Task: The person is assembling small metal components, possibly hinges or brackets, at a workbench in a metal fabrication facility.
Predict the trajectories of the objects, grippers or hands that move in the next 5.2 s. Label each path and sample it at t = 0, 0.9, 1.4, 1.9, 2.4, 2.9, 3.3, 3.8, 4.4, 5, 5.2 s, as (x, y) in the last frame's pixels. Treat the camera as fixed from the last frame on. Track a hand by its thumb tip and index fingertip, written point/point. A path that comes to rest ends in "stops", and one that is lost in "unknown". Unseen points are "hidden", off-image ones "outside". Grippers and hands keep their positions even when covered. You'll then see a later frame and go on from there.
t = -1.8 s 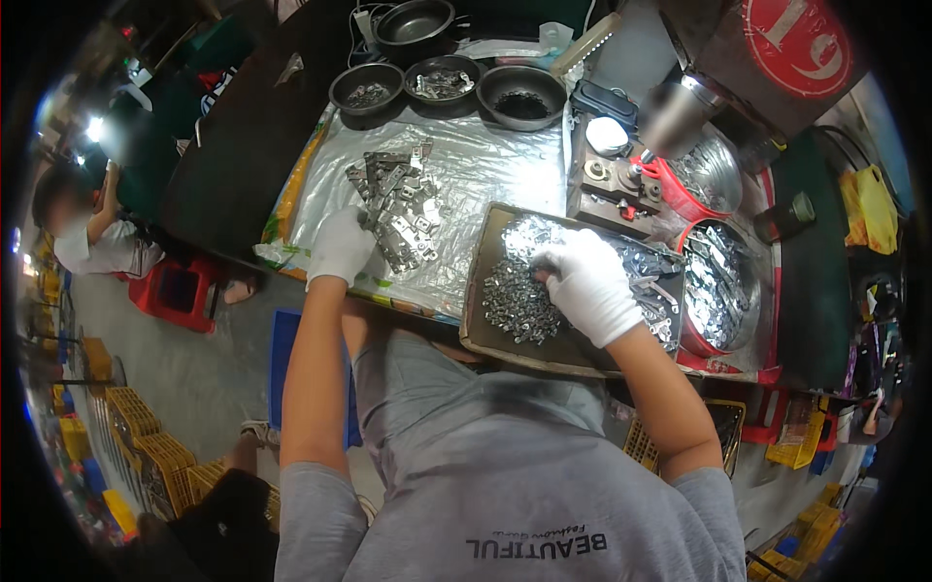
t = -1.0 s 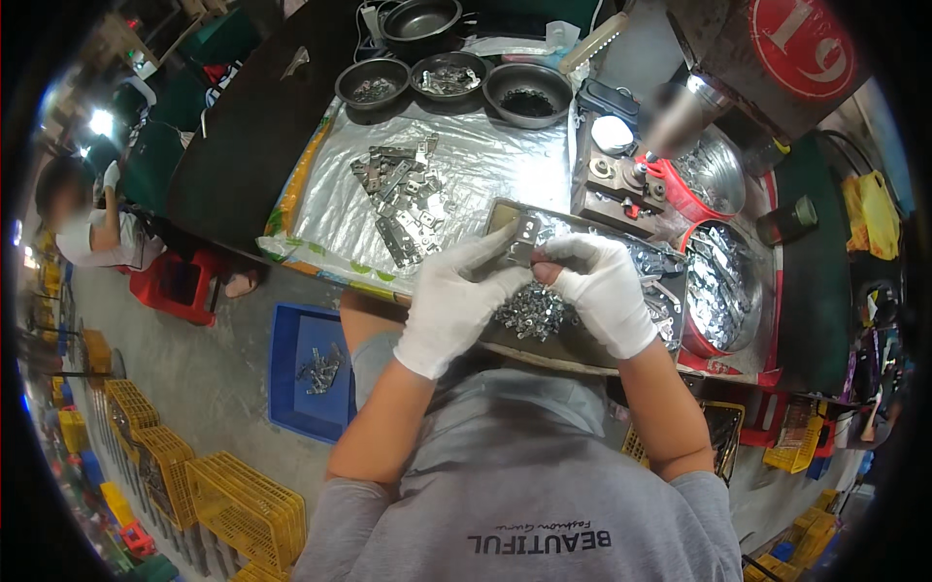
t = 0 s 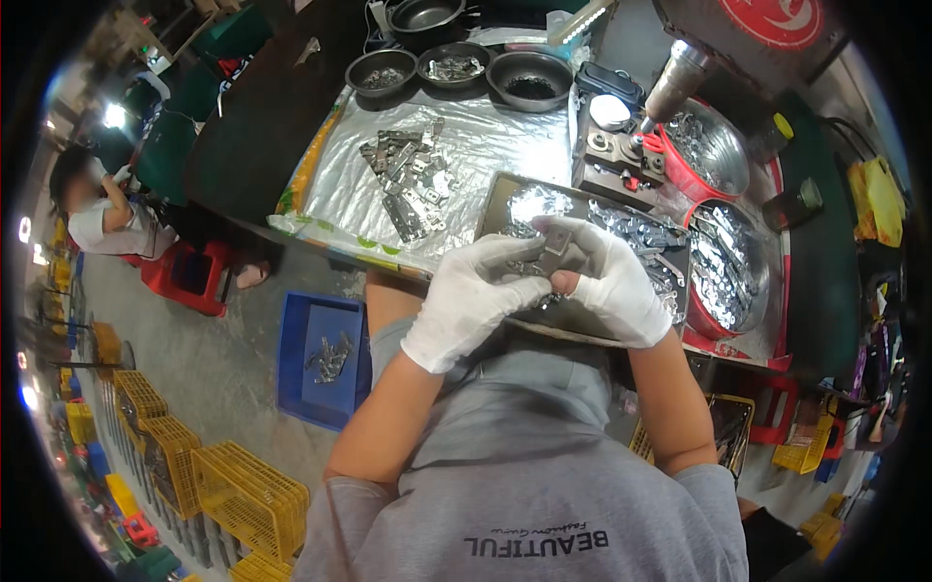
flat metal hinge plate: (550, 253) (467, 211) (502, 209) (518, 208) (528, 213) (518, 221) (529, 231) (542, 243) (550, 250) (574, 261) (578, 265)
left hand: (544, 284)/(540, 248) (492, 233)/(465, 195) (527, 230)/(510, 190) (546, 231)/(522, 190) (553, 234)/(528, 195) (541, 243)/(519, 209) (545, 261)/(524, 215) (548, 281)/(536, 231) (553, 283)/(543, 233) (572, 300)/(569, 247) (571, 301)/(567, 251)
right hand: (552, 282)/(537, 219) (543, 290)/(541, 280) (533, 280)/(549, 240) (554, 275)/(565, 234) (566, 275)/(564, 247) (585, 303)/(583, 295) (591, 314)/(585, 309) (584, 316)/(585, 308) (584, 309)/(586, 302) (581, 291)/(584, 280) (581, 292)/(586, 282)

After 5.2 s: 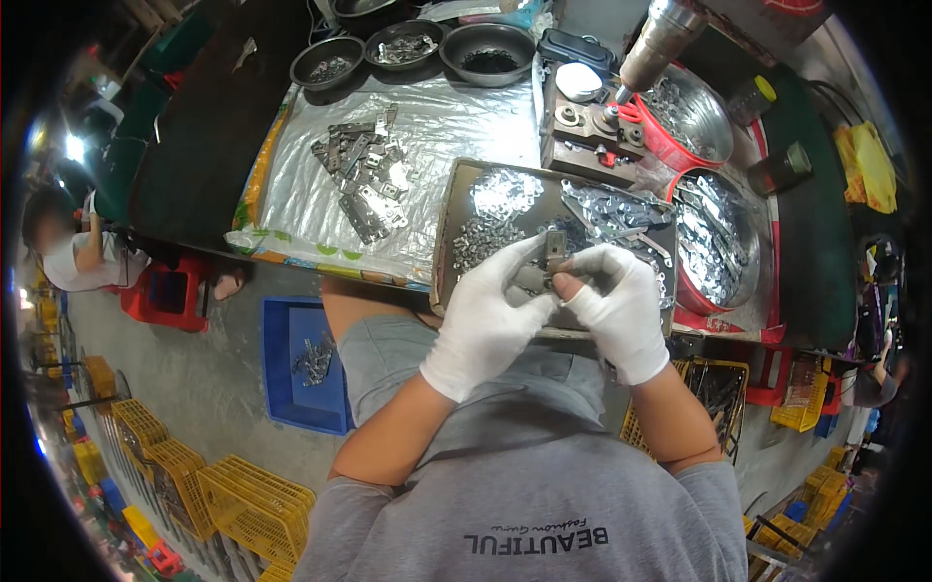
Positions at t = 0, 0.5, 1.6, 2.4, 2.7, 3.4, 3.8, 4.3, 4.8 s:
flat metal hinge plate: (555, 256) (528, 242) (541, 246) (587, 259) (584, 257) (539, 227) (542, 220) (543, 216) (550, 210)
short metal link arm: hidden hidden (641, 311) (606, 261) (603, 258) (563, 241) (562, 243) (568, 237) (574, 237)
long bent metal link arm: hidden hidden hidden hidden hidden (619, 228) (642, 238) (573, 279) (569, 279)
left hand: (549, 298)/(541, 240) (539, 273)/(513, 226) (555, 283)/(533, 230) (584, 299)/(575, 239) (582, 294)/(573, 239) (552, 265)/(529, 212) (550, 251)/(537, 204) (552, 253)/(540, 204) (558, 244)/(543, 208)
right hand: (560, 287)/(565, 275) (556, 306)/(554, 297) (649, 310)/(656, 308) (607, 283)/(615, 264) (607, 276)/(619, 256) (626, 237)/(624, 229) (647, 240)/(648, 229) (596, 299)/(600, 293) (596, 301)/(602, 285)

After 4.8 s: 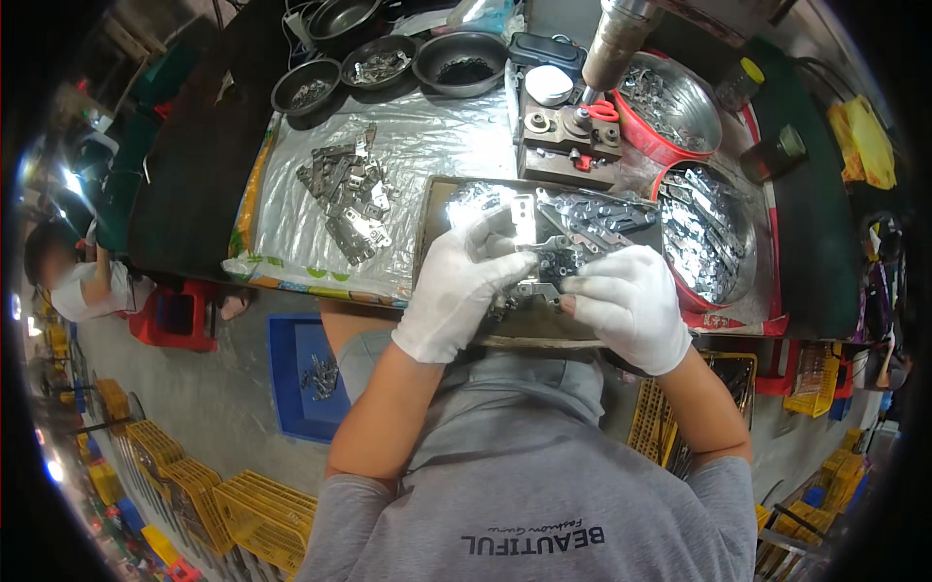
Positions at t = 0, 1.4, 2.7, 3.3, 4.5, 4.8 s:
flat metal hinge plate: (523, 223) (570, 107) hidden hidden (405, 191) (411, 193)
long bent metal link arm: (545, 291) (595, 156) hidden hidden (492, 222) (507, 220)
left hand: (530, 257)/(518, 220) (585, 121)/(584, 102) (557, 87)/(559, 92) (562, 86)/(560, 102) (437, 194)/(431, 173) (445, 201)/(433, 174)
right hand: (574, 312)/(577, 296) (602, 120)/(599, 127) (604, 125)/(607, 135) (609, 125)/(610, 135) (516, 277)/(506, 267) (502, 271)/(493, 264)

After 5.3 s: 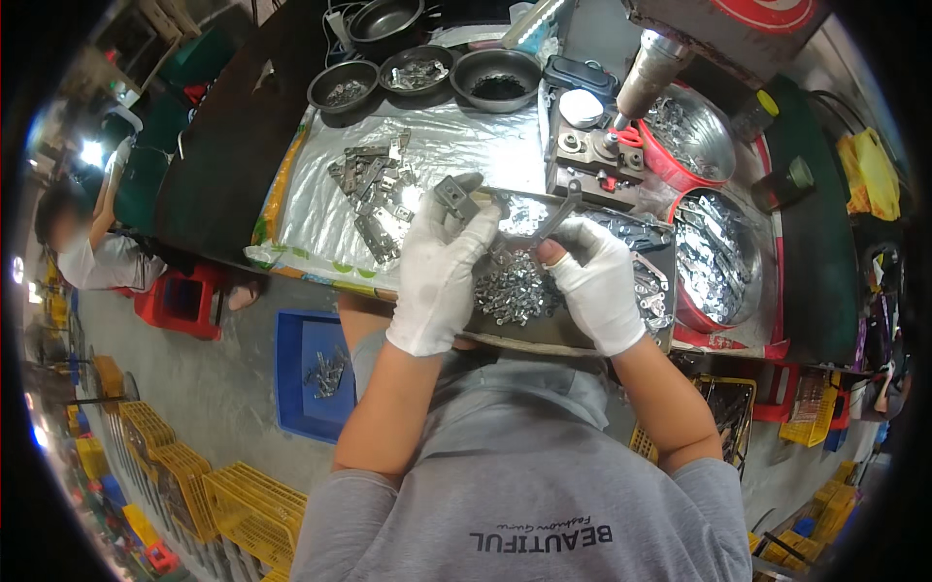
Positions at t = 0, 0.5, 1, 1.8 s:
flat metal hinge plate: (457, 202) (467, 202) (439, 205) (476, 235)
long bent metal link arm: (555, 220) (563, 226) (527, 235) (537, 290)
left hand: (494, 209)/(476, 180) (502, 208)/(482, 175) (475, 210)/(455, 180) (503, 249)/(481, 192)
right hand: (534, 247)/(541, 240) (543, 253)/(539, 249) (554, 274)/(556, 262) (566, 245)/(568, 235)

